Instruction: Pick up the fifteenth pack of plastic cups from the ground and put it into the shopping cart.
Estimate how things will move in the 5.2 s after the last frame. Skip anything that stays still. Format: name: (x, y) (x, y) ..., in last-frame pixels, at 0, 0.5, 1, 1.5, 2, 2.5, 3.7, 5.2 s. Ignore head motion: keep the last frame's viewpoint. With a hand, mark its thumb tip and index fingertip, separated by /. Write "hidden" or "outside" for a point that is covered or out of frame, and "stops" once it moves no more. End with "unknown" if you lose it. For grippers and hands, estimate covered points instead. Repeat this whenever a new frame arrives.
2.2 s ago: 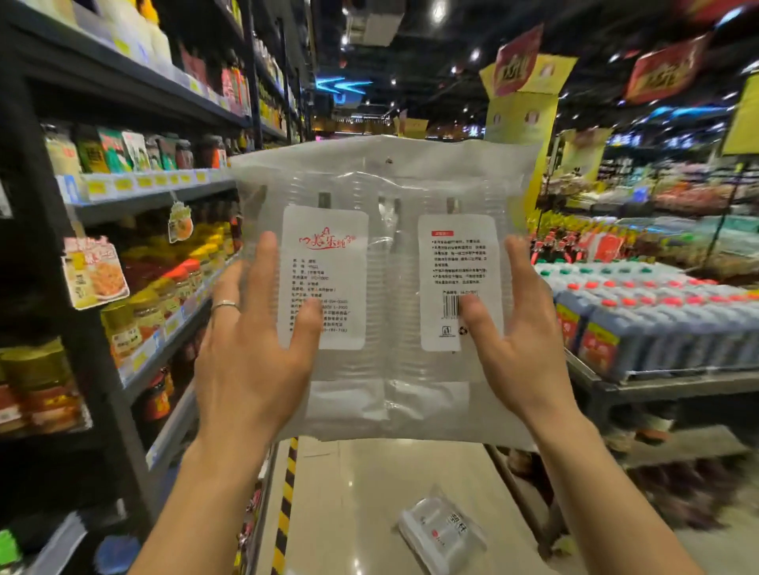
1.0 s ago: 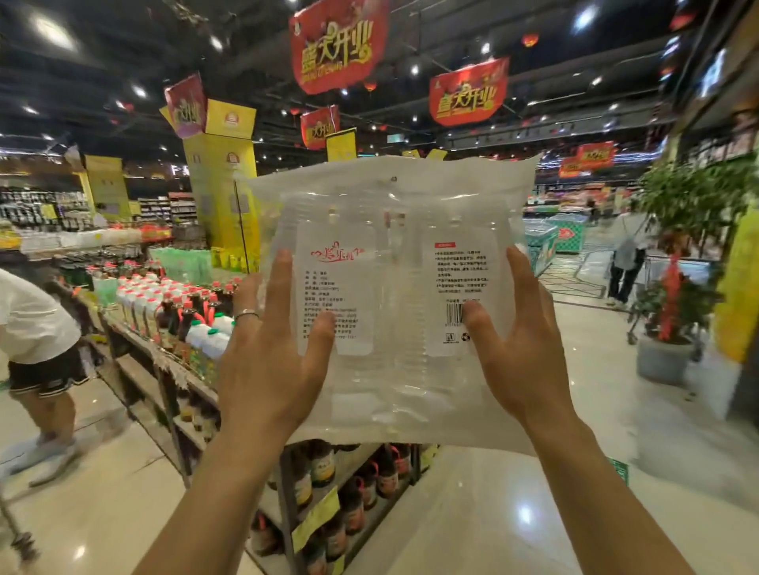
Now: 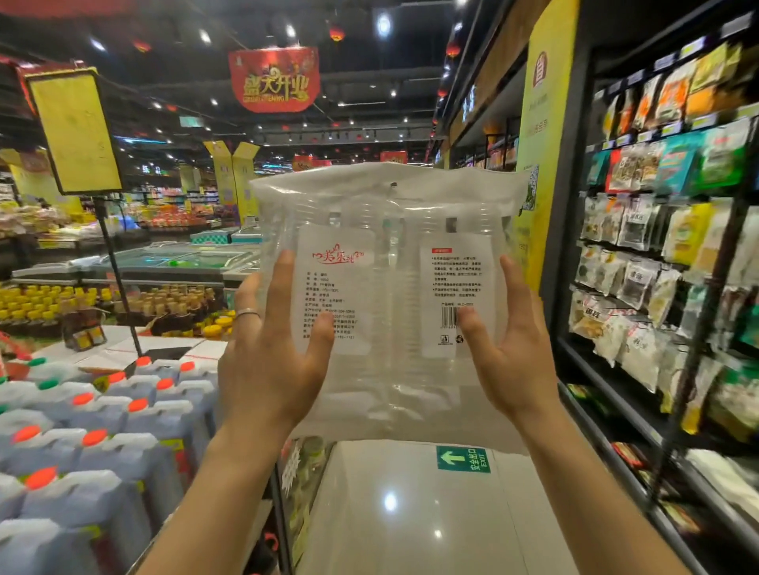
clear pack of plastic cups: (391, 303) (451, 278) (498, 254) (484, 242) (443, 225) (428, 223) (425, 217) (402, 212)
left hand: (327, 314)/(288, 248) (418, 277)/(397, 240) (468, 253)/(453, 226) (459, 242)/(446, 221) (425, 225)/(413, 209) (414, 222)/(405, 208) (414, 217)/(408, 207) (395, 213)/(391, 206)
right hand: (464, 306)/(503, 253) (497, 279)/(523, 248) (529, 255)/(548, 233) (507, 242)/(522, 223) (462, 226)/(474, 212) (444, 223)/(453, 211) (435, 216)/(442, 208) (409, 212)/(413, 206)

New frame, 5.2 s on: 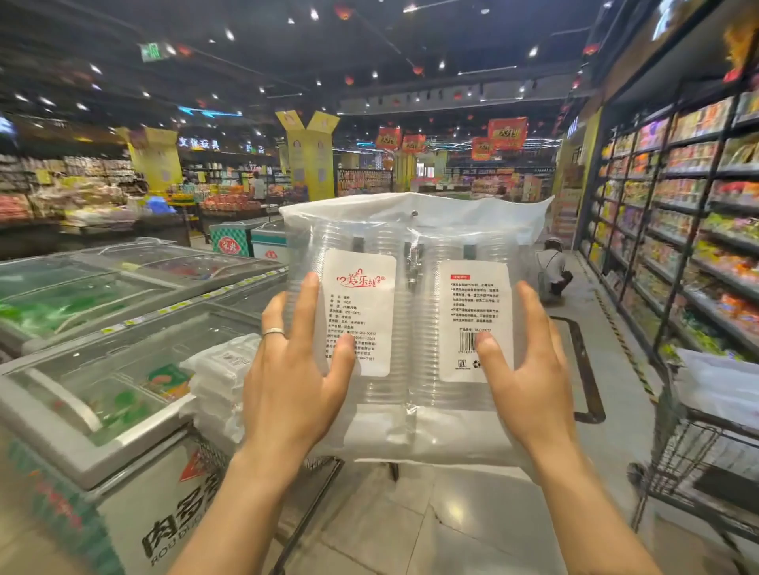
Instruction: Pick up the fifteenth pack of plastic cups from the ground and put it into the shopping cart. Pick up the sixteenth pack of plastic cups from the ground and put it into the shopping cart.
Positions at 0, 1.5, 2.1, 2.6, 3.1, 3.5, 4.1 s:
clear pack of plastic cups: (413, 330) (336, 244) (326, 250) (314, 292) (305, 308) (306, 305) (319, 287)
left hand: (347, 335)/(314, 272) (316, 250)/(300, 232) (306, 273)/(286, 266) (303, 316)/(288, 322) (298, 328)/(287, 339) (299, 324)/(286, 328) (262, 294)/(239, 292)
right hand: (484, 330)/(525, 278) (358, 241)/(365, 225) (336, 256)/(332, 242) (316, 288)/(310, 279) (308, 307)/(301, 297) (306, 307)/(300, 296) (275, 277)/(267, 264)

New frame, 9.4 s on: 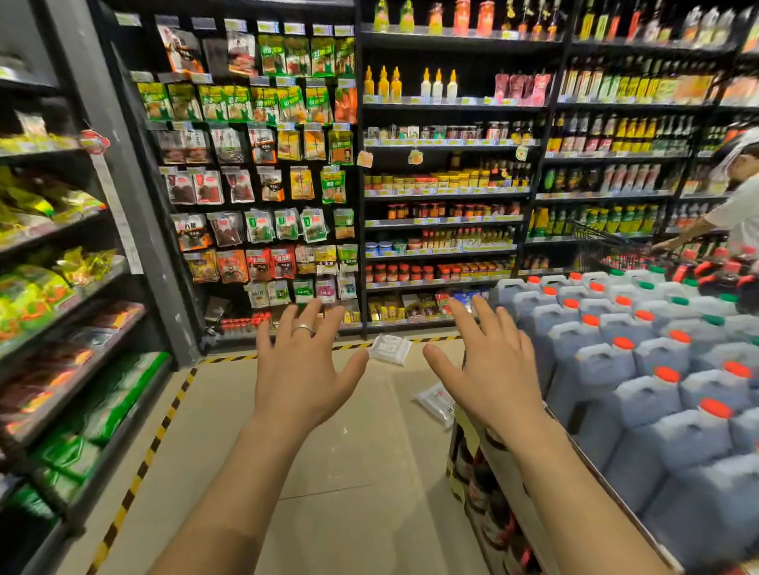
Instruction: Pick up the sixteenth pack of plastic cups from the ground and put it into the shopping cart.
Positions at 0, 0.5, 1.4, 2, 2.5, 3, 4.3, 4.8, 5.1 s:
clear pack of plastic cups: (438, 404) (438, 404) (438, 404) (438, 404) (438, 404) (438, 404) (444, 402) (447, 398) (468, 371)
left hand: (364, 342)/(340, 297) (385, 273)/(370, 248) (379, 236)/(368, 225) (391, 239)/(390, 233) (440, 240)/(444, 237) (475, 265)/(483, 267) (458, 385)/(469, 389) (457, 381)/(470, 382) (475, 351)/(487, 350)
right hand: (430, 338)/(452, 292) (423, 272)/(437, 244) (410, 235)/(421, 220) (417, 244)/(432, 238) (455, 253)/(471, 254) (478, 277)/(495, 282) (438, 396)/(442, 405) (443, 391)/(447, 400) (465, 365)/(471, 372)

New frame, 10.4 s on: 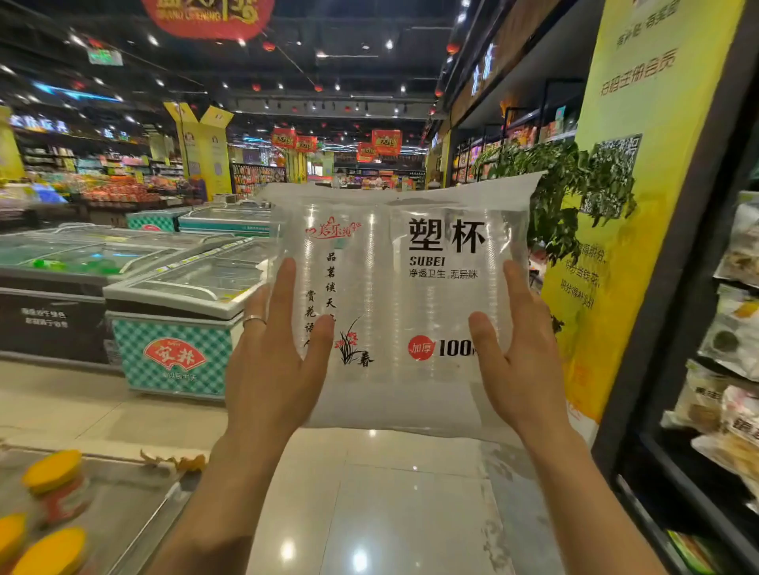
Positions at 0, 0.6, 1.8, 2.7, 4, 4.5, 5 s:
clear pack of plastic cups: (398, 308) (361, 250) (372, 222) (348, 214) (313, 221) (306, 229) (302, 241)
left hand: (328, 310)/(284, 255) (323, 246)/(304, 217) (355, 222)/(345, 208) (335, 213)/(328, 203) (307, 224)/(296, 218) (302, 236)/(291, 232) (300, 244)/(290, 249)
right hand: (480, 308)/(513, 259) (405, 253)/(423, 227) (391, 223)/(399, 212) (362, 215)/(367, 205) (323, 217)/(321, 211) (311, 222)/(308, 217) (305, 234)/(301, 231)

